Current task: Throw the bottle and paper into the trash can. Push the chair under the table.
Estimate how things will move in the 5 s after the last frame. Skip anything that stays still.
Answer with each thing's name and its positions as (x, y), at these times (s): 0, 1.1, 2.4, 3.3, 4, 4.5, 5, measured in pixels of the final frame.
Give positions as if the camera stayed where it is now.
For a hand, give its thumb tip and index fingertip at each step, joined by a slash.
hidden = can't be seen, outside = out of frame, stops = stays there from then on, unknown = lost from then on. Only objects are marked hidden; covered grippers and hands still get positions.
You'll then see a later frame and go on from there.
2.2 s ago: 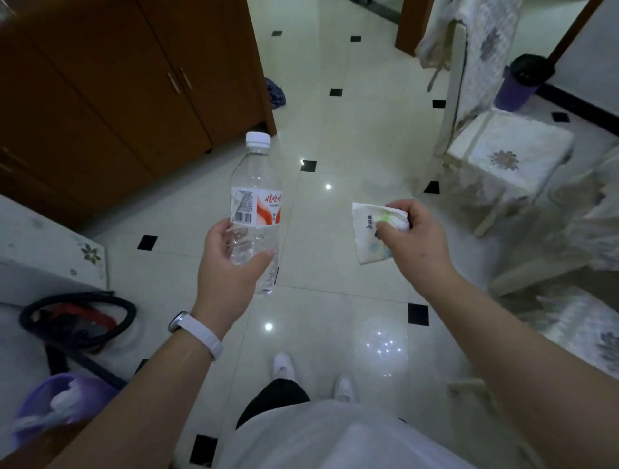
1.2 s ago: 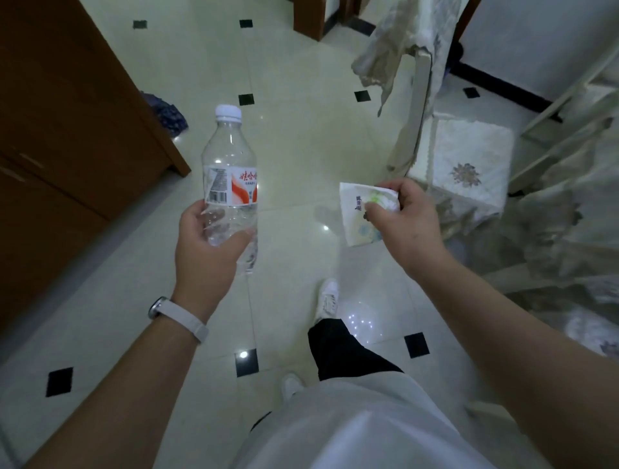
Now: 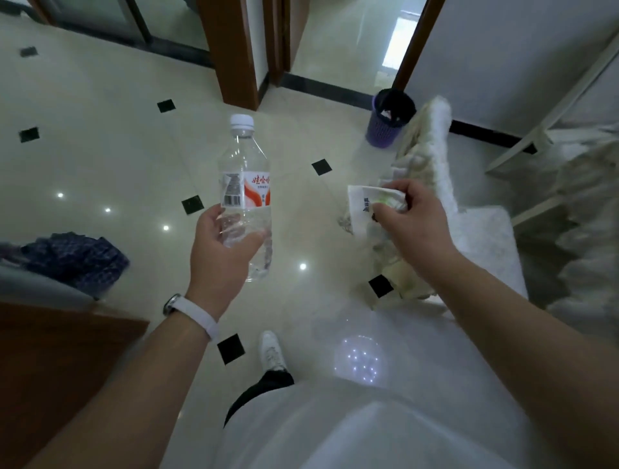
clear plastic water bottle: (245, 197) outside outside (434, 11) (401, 97) (393, 100) (393, 100)
white printed paper packet: (372, 210) (412, 26) outside (438, 45) (400, 114) stops
left hand: (262, 233)/(231, 208) (332, 19)/outside outside (420, 29)/(426, 15) (395, 106)/(394, 100) (410, 83)/(414, 83) outside/(469, 2)
right hand: (379, 205)/(381, 191) (418, 11)/(425, 0) outside (444, 39)/(449, 36) (401, 110)/(406, 110) (420, 88)/(423, 95) (471, 8)/(476, 19)

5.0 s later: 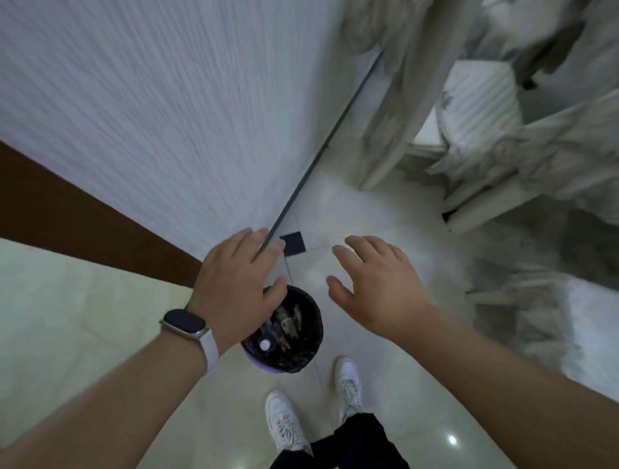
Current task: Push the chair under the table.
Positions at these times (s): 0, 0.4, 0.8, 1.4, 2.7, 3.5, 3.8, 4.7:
dining chair with quilted cream cover: (445, 106) (445, 106) (445, 106) (445, 106) (445, 106) (444, 19) (450, 14) (539, 2)
left hand: (281, 277)/(275, 247) (345, 244)/(341, 180) outside outside outside outside outside outside
right hand: (335, 278)/(343, 256) (458, 267)/(459, 215) outside outside outside outside outside outside

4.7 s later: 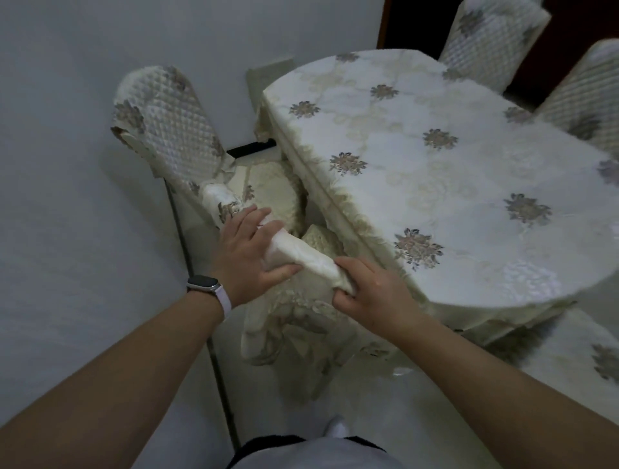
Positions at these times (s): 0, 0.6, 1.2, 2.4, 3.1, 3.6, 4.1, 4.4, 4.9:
dining chair with quilted cream cover: (295, 280) (330, 248) (327, 243) (312, 216) (297, 207) (295, 211) (300, 207) (305, 197) (308, 201)
left hand: (299, 261)/(279, 226) (337, 193)/(326, 171) (306, 155)/(304, 153) (294, 142)/(305, 138) (282, 132)/(290, 140) (281, 153)/(286, 152) (290, 156)/(298, 153) (292, 146)/(301, 146) (299, 161)/(308, 160)
right hand: (338, 289)/(336, 262) (350, 210)/(367, 194) (342, 186)/(367, 190) (322, 174)/(342, 173) (299, 160)/(324, 184) (303, 176)/(326, 199) (314, 178)/(337, 202) (313, 171)/(335, 193) (321, 185)/(347, 205)

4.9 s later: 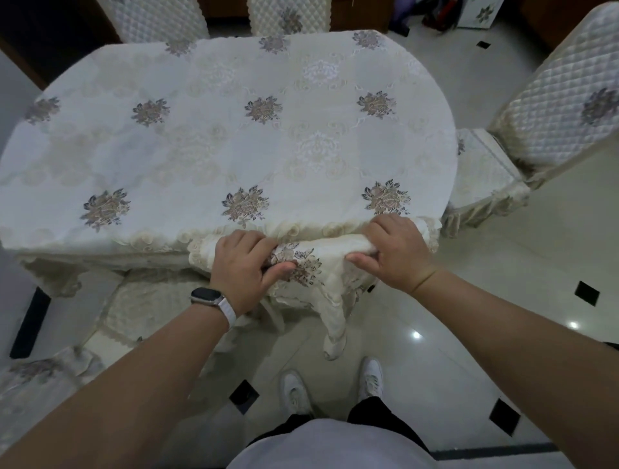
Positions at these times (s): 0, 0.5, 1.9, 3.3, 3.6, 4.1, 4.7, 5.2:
dining chair with quilted cream cover: (314, 271) (309, 259) (292, 253) stops
dining chair with quilted cream cover: (87, 353) (87, 353) (87, 353) (87, 353) (87, 353) outside outside outside
left hand: (290, 254)/(271, 242) (282, 241)/(267, 228) (242, 295)/(224, 272) outside outside outside outside outside
right hand: (349, 244)/(369, 232) (335, 231)/(358, 222) (294, 268)/(284, 243) outside outside outside outside outside

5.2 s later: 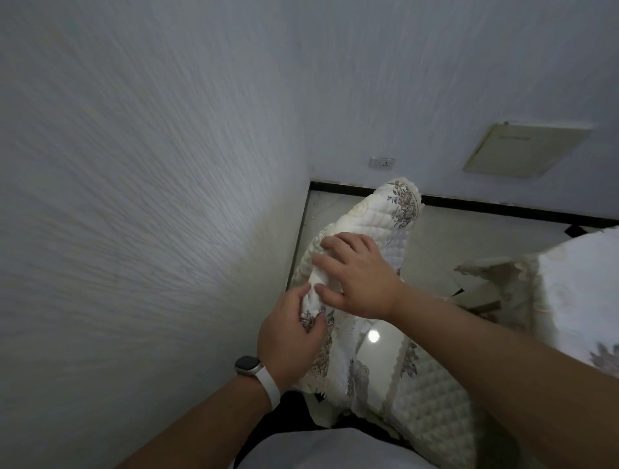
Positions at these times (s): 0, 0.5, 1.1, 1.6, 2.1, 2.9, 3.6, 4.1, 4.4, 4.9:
dining chair with quilted cream cover: (368, 305) (371, 312) (377, 312) (377, 304) (401, 305) (439, 339) (439, 341) (446, 336) (448, 336) (497, 356)
left hand: (324, 311)/(313, 286) (323, 323)/(325, 301) (324, 306)/(349, 266) (324, 303)/(352, 260) (369, 302)/(399, 258) (430, 342)/(460, 313) (435, 317)/(457, 297) (436, 298)/(460, 280) (438, 299)/(462, 278) (517, 330)/(532, 300)
right hand: (319, 285)/(319, 260) (330, 305)/(330, 277) (301, 339)/(335, 305) (308, 325)/(341, 299) (350, 332)/(379, 304) (419, 384)/(449, 372) (424, 353)/(444, 379) (426, 351)/(444, 384) (436, 348)/(448, 388) (525, 390)/(539, 435)

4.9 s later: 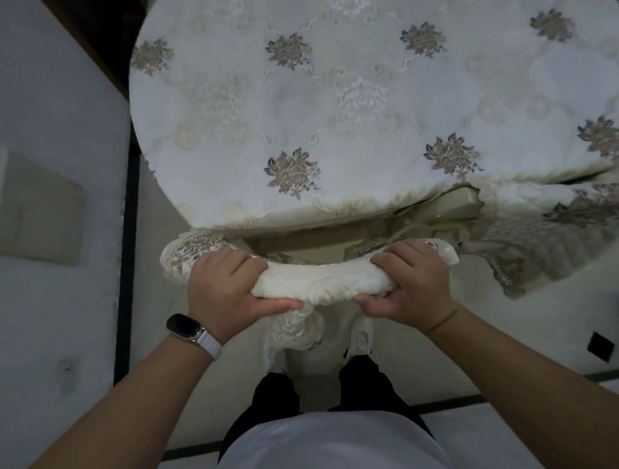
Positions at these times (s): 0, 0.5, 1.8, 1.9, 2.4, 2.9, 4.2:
dining chair with quilted cream cover: (542, 227) (542, 227) (542, 227) (542, 227) (542, 227) (542, 227) (550, 214)
dining chair with quilted cream cover: (311, 274) (313, 245) (308, 252) stops
left hand: (298, 297)/(258, 271) (313, 253)/(274, 239) (374, 239)/(362, 218) (395, 239)/(388, 214) (515, 249)/(508, 216) outside/(595, 191) (613, 199)/(551, 189)
right hand: (352, 285)/(378, 264) (356, 239)/(377, 218) (407, 243)/(407, 212) (431, 246)/(434, 213) (569, 253)/(581, 220) outside outside

